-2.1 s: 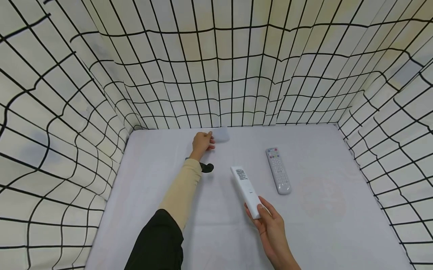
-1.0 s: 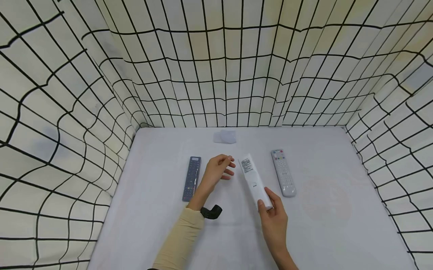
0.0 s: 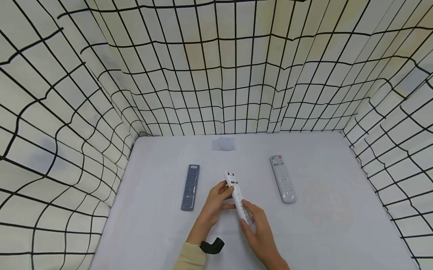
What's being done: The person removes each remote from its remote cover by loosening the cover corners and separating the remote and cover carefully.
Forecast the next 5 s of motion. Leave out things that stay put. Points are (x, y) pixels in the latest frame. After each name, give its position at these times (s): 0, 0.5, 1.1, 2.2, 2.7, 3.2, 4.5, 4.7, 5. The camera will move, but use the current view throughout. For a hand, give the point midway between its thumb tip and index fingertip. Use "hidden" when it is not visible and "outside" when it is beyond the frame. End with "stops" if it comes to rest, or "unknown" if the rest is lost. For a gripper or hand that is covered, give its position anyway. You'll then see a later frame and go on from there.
left hand: (224, 182) (226, 187) (223, 188) (222, 184) (221, 185) (198, 185) (179, 198) (181, 197) (182, 192)
right hand: (233, 209) (239, 206) (236, 203) (234, 199) (235, 200) (226, 194) (193, 202) (194, 200) (194, 195)

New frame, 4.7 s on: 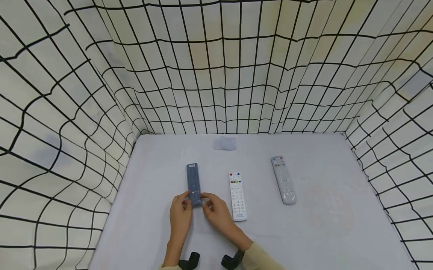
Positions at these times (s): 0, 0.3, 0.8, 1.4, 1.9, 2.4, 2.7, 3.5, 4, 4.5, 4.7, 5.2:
black remote control: (194, 184) (194, 181) (196, 181) (192, 192) (189, 190) (202, 197) (211, 210) (216, 228) (221, 215) (220, 207) (218, 207) (219, 203)
translucent remote cover: (194, 184) (194, 181) (196, 181) (192, 192) (189, 190) (202, 197) (211, 210) (215, 229) (221, 217) (219, 212) stops
left hand: (182, 195) (184, 190) (186, 185) (180, 182) (164, 180) (173, 189) (191, 200) (213, 212) (211, 202) (210, 193) stops
right hand: (195, 199) (195, 193) (195, 187) (198, 190) (199, 198) (214, 194) (221, 194) (215, 203) (217, 196) (216, 193) (215, 193) (218, 193)

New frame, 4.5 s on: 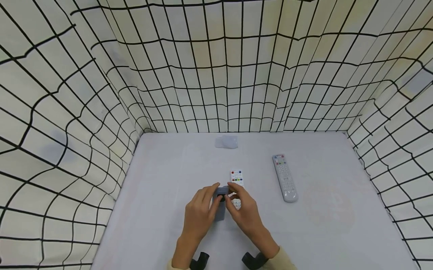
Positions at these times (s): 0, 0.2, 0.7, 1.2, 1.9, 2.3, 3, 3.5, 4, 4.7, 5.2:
black remote control: (221, 202) (220, 202) (222, 200) (222, 198) (228, 202) (226, 204) (220, 209) (221, 209) (221, 203) (220, 212) (220, 213)
left hand: (212, 190) (210, 190) (211, 192) (217, 199) (222, 198) (221, 200) (214, 201) (216, 198) (216, 199) (217, 209) (217, 209)
right hand: (218, 191) (217, 190) (220, 190) (223, 189) (230, 180) (229, 181) (219, 188) (225, 185) (220, 195) (223, 207) (225, 206)

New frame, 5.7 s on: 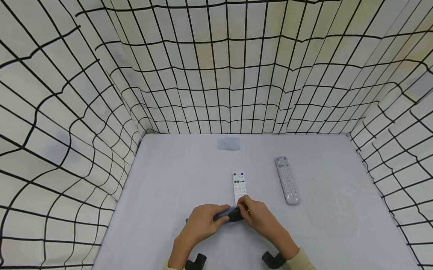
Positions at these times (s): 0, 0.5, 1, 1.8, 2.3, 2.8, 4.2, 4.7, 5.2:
black remote control: (226, 215) (229, 220) (231, 223) (223, 205) (207, 201) (203, 201) stops
translucent remote cover: (223, 214) (223, 218) (226, 220) (215, 205) (207, 197) (203, 198) (204, 207) stops
left hand: (222, 212) (223, 217) (226, 220) (213, 205) (199, 203) (190, 196) (187, 199) (187, 201) (187, 202)
right hand: (230, 206) (231, 208) (232, 211) (223, 199) (206, 195) (201, 194) (200, 195) (201, 197) (202, 198)

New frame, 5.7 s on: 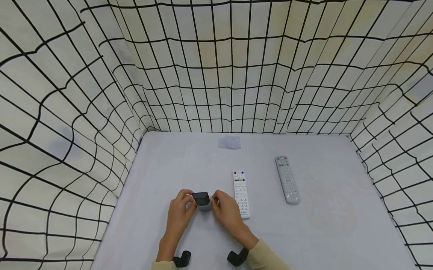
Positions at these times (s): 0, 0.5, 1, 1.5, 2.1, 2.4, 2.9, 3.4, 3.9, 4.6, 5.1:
black remote control: (202, 200) (202, 197) (203, 194) (213, 193) (218, 189) (221, 185) (229, 177) (237, 174) (242, 170) (247, 171) (246, 171)
translucent remote cover: (204, 207) (204, 206) (205, 205) (209, 203) (210, 201) (210, 197) (218, 188) (224, 181) (229, 178) (234, 179) (236, 182)
left hand: (187, 203) (188, 204) (189, 203) (193, 200) (195, 199) (195, 194) (200, 186) (210, 182) (212, 184) (214, 187) (216, 192)
right hand: (203, 199) (204, 201) (205, 202) (208, 196) (212, 187) (214, 184) (223, 174) (233, 169) (239, 164) (244, 164) (244, 162)

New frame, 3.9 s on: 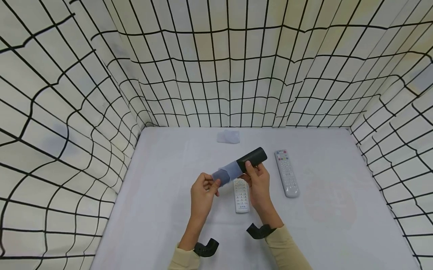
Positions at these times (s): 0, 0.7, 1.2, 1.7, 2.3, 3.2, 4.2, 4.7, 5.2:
black remote control: (241, 166) (246, 166) (245, 166) (244, 166) (244, 168) (247, 172) (248, 176) (249, 177) hidden
translucent remote cover: (227, 173) (232, 175) (234, 177) (233, 178) (236, 182) (242, 188) (245, 192) (245, 194) hidden
left hand: (211, 180) (213, 182) (214, 188) (214, 188) (217, 181) (224, 187) (225, 197) (225, 202) (212, 206)

